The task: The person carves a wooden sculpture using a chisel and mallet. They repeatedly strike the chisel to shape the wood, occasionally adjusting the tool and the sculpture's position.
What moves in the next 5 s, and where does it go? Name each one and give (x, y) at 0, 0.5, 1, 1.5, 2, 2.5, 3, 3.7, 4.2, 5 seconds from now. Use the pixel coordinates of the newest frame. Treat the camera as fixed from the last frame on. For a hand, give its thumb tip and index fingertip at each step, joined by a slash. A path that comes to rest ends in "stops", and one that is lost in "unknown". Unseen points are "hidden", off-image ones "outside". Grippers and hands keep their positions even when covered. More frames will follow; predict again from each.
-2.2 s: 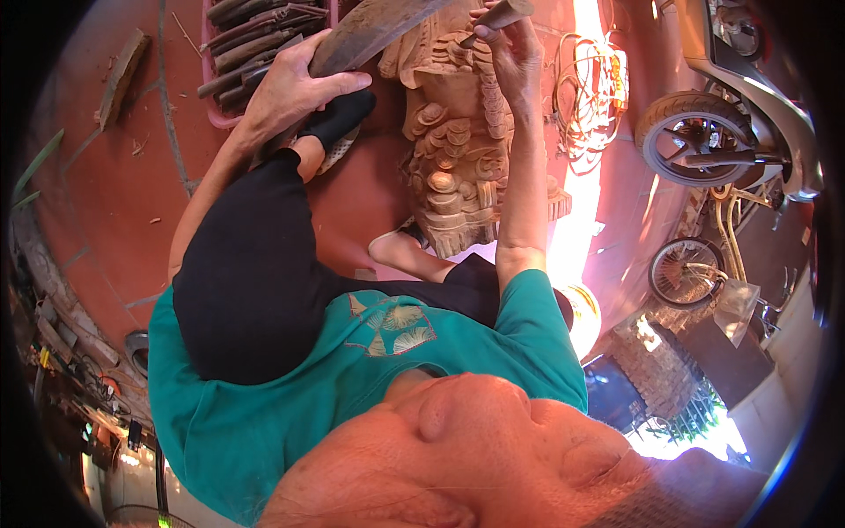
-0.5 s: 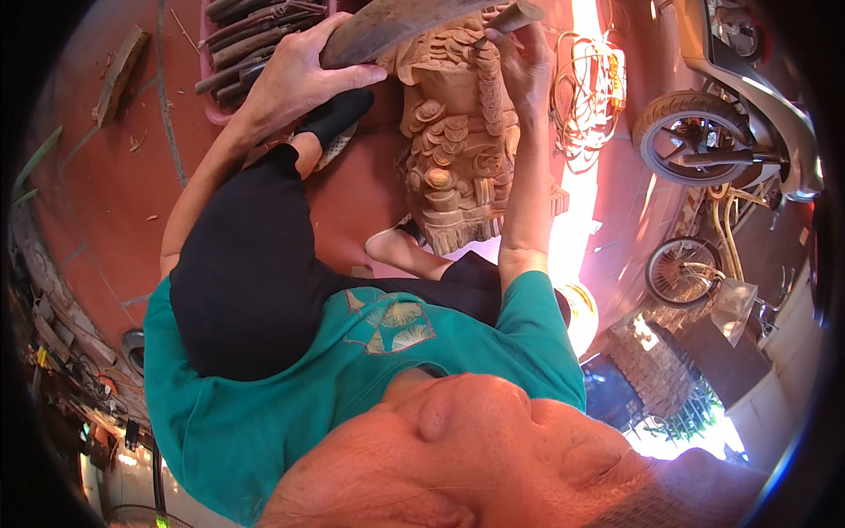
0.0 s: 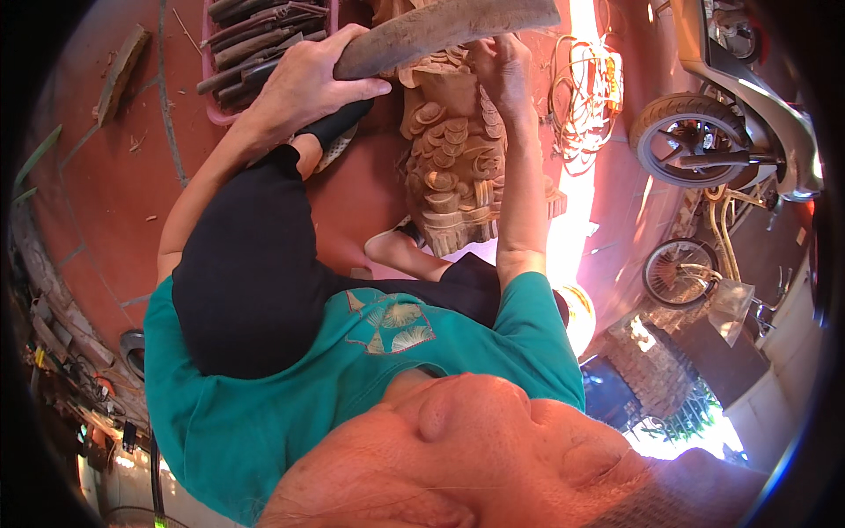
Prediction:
long wooden mallet stick: (396, 42) (378, 30) (405, 38) (430, 42) (439, 43) (430, 36) (431, 36) (425, 37) (431, 35) (452, 32)
wood-handled chisel: (488, 40) (504, 28) (515, 39) (521, 51) (532, 52) (543, 53) (536, 54) (549, 61) (544, 62) (553, 68)
left hand: (382, 86)/(375, 43) (382, 77)/(375, 39) (400, 85)/(395, 34) (416, 91)/(412, 39) (419, 84)/(413, 36) (413, 83)/(410, 38) (412, 84)/(408, 36) (410, 85)/(402, 39) (411, 84)/(405, 37) (425, 80)/(422, 27)
right hand: (470, 40)/(472, 23) (486, 38)/(495, 20) (498, 44)/(506, 27) (498, 46)/(501, 30) (500, 48)/(505, 35) (524, 52)/(536, 38) (519, 56)/(524, 47) (527, 51)/(536, 47) (515, 54)/(529, 48) (533, 58)/(542, 54)

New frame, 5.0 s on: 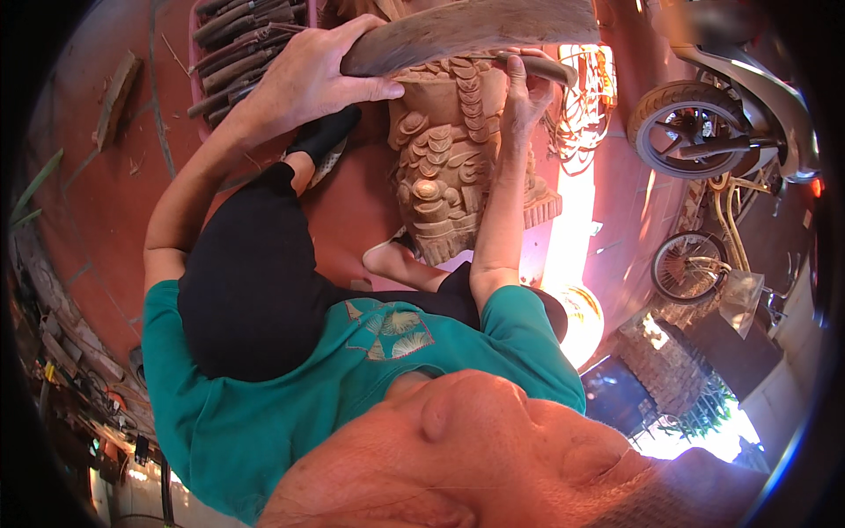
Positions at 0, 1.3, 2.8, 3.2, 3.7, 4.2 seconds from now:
long wooden mallet stick: (416, 38) (512, 34) (328, 8) (336, 6) stops
wood-handled chisel: (531, 63) (510, 54) outside outside outside outside
left hand: (393, 89)/(388, 37) (476, 59)/(466, 16) (360, 14)/(346, 14) (369, 16)/(352, 17) (372, 20)/(355, 18) (371, 23)/(352, 24)
right hand: (509, 55)/(518, 50) (499, 49)/(512, 37) (426, 4)/outside (429, 6)/outside (422, 7)/outside (420, 9)/outside

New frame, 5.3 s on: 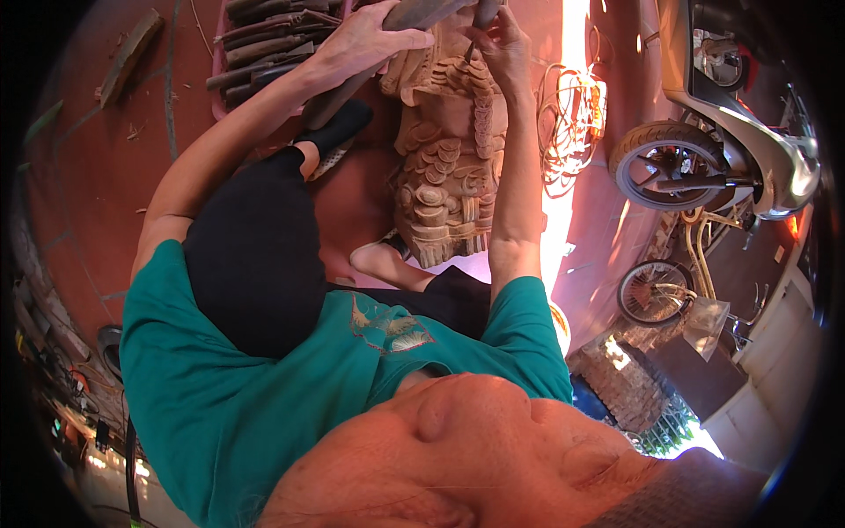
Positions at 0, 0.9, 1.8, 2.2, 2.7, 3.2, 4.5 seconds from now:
long wooden mallet stick: (404, 17) (393, 16) (380, 13) (387, 14) (393, 13) (403, 15) (460, 26)
wood-handled chisel: (482, 21) (517, 37) (461, 18) (462, 19) (485, 30) (485, 28) (503, 46)
left hand: (435, 40)/(413, 27) (425, 29)/(410, 18) (414, 25)/(399, 18) (420, 32)/(403, 24) (427, 26)/(413, 6) (434, 35)/(420, 11) (451, 59)/(440, 19)
right hand: (468, 31)/(483, 13) (504, 30)/(517, 31) (445, 24)/(463, 11) (448, 25)/(465, 9) (466, 35)/(479, 26) (465, 36)/(475, 22) (485, 47)/(493, 40)

